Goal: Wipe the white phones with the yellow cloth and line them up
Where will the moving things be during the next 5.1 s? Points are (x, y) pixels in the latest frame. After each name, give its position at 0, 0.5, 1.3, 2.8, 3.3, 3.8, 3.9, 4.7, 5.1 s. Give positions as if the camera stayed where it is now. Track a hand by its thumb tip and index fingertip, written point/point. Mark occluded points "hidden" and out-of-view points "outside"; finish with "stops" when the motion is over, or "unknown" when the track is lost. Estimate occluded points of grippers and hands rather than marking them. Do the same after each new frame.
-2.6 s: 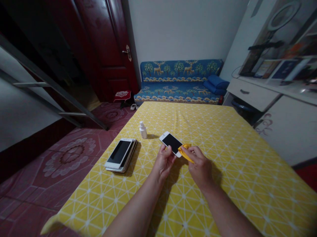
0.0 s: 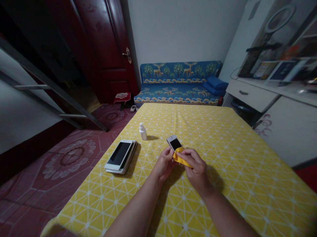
small white phone: (176, 147) (183, 156) (185, 162) (176, 153) (181, 161) (179, 161) (179, 160) (175, 155) (182, 165)
yellow cloth: (182, 158) (190, 152) (198, 151) (178, 160) (194, 150) (187, 151) (187, 152) (179, 158) (188, 152)
left hand: (176, 150)/(179, 149) (181, 153)/(185, 152) (184, 156)/(189, 160) (177, 149)/(178, 145) (185, 155)/(184, 148) (183, 157)/(182, 151) (183, 156)/(182, 151) (174, 149)/(176, 149) (184, 156)/(186, 157)
right hand: (187, 159)/(177, 152) (193, 155)/(186, 145) (196, 150)/(192, 145) (187, 162)/(172, 160) (198, 152)/(188, 145) (195, 155)/(183, 150) (193, 155)/(182, 150) (185, 160)/(174, 160) (193, 155)/(181, 150)

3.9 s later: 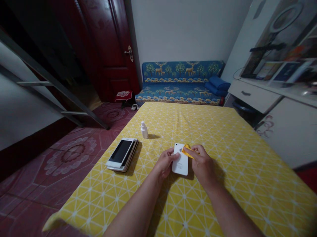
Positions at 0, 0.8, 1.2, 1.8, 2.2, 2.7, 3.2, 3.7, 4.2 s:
small white phone: (180, 159) (176, 154) (183, 164) (183, 163) (183, 165) (173, 151) (167, 144) (173, 146) (175, 152)
yellow cloth: (188, 151) (180, 157) (189, 151) (189, 151) (186, 153) (175, 162) (184, 160) (184, 169) (184, 169)
left hand: (184, 155)/(183, 150) (176, 148)/(177, 148) (185, 155)/(187, 156) (184, 155)/(187, 156) (181, 151)/(183, 155) (170, 144)/(170, 145) (163, 140)/(164, 140) (170, 143)/(171, 139) (173, 146)/(176, 143)
right hand: (195, 154)/(183, 149) (186, 159)/(175, 159) (194, 154)/(183, 149) (195, 154)/(183, 149) (192, 156)/(179, 152) (181, 164)/(170, 165) (190, 163)/(180, 157) (185, 150)/(180, 157) (181, 159)/(178, 161)

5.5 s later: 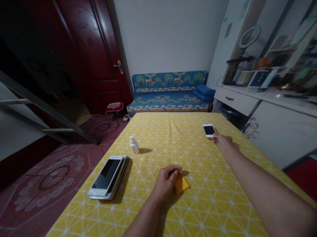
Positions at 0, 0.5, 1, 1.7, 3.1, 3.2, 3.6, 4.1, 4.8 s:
small white phone: (210, 130) (201, 132) (201, 133) (200, 134) stops
yellow cloth: (181, 184) (181, 184) (181, 184) (181, 184) (174, 175) (174, 176) (174, 176) (175, 175) (190, 162)
large white phone: (107, 175) (107, 175) (107, 175) (107, 175) (107, 175) (108, 174) (106, 177) (131, 170) (172, 171)
left hand: (180, 171)/(183, 170) (179, 171)/(183, 171) (180, 170)/(182, 169) (180, 169)/(182, 169) (117, 175)/(101, 164) (117, 176)/(101, 165) (113, 175)/(95, 165) (142, 169)/(137, 167) (173, 168)/(172, 170)
right hand: (215, 130)/(215, 131) (205, 132)/(206, 133) unknown

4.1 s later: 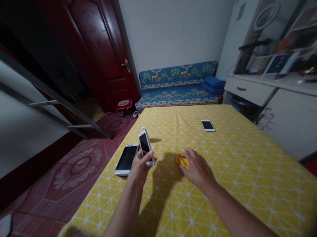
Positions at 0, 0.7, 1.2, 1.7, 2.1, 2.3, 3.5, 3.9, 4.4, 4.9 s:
yellow cloth: (183, 161) (197, 150) (196, 150) (197, 149) (194, 149) (185, 155) (159, 146) (175, 150) (177, 151) (178, 144)
large white phone: (146, 146) (179, 153) (181, 156) (185, 158) stops
left hand: (153, 150)/(149, 151) (180, 153)/(180, 155) (187, 173)/(180, 150) (192, 176)/(184, 151) (184, 156)/(178, 146) (186, 157)/(186, 152) (162, 146)/(162, 145) (173, 156)/(179, 152) (178, 161)/(183, 156) (178, 153)/(183, 152)
right hand: (182, 163)/(180, 155) (200, 147)/(199, 147) (199, 147)/(197, 147) (200, 146)/(199, 145) (197, 149)/(194, 144) (189, 152)/(189, 148) (190, 177)/(187, 144) stops

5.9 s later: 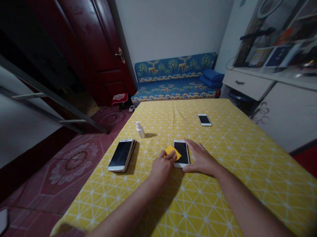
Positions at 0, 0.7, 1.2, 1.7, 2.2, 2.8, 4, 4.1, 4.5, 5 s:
yellow cloth: (173, 153) (176, 140) (174, 141) (172, 157) (177, 164) (178, 163) (175, 147) (175, 145) (176, 141) (176, 152)
left hand: (171, 165)/(177, 158) (173, 148)/(178, 147) (173, 148)/(177, 147) (169, 168)/(175, 160) (176, 179)/(181, 170) (180, 179)/(184, 171) (173, 158)/(178, 152) (173, 154)/(178, 150) (173, 149)/(180, 146) (174, 164)/(180, 156)
right hand: (184, 169)/(183, 139) (185, 169)/(184, 138) (184, 169)/(184, 138) (183, 169)/(184, 139) (189, 173)/(184, 141) stops

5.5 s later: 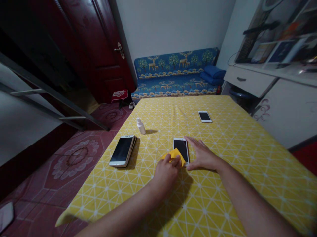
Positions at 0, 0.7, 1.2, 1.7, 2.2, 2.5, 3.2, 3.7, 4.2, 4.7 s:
yellow cloth: (176, 157) (181, 140) (182, 139) (184, 150) (180, 157) (178, 148) (179, 137) (184, 140) (182, 154) (173, 157)
left hand: (177, 170)/(181, 163) (183, 149)/(183, 147) (181, 147)/(185, 146) (183, 162)/(186, 157) (179, 171)/(185, 165) (177, 158)/(182, 153) (179, 144)/(182, 143) (183, 151)/(187, 149) (184, 167)/(187, 162) (172, 171)/(179, 162)

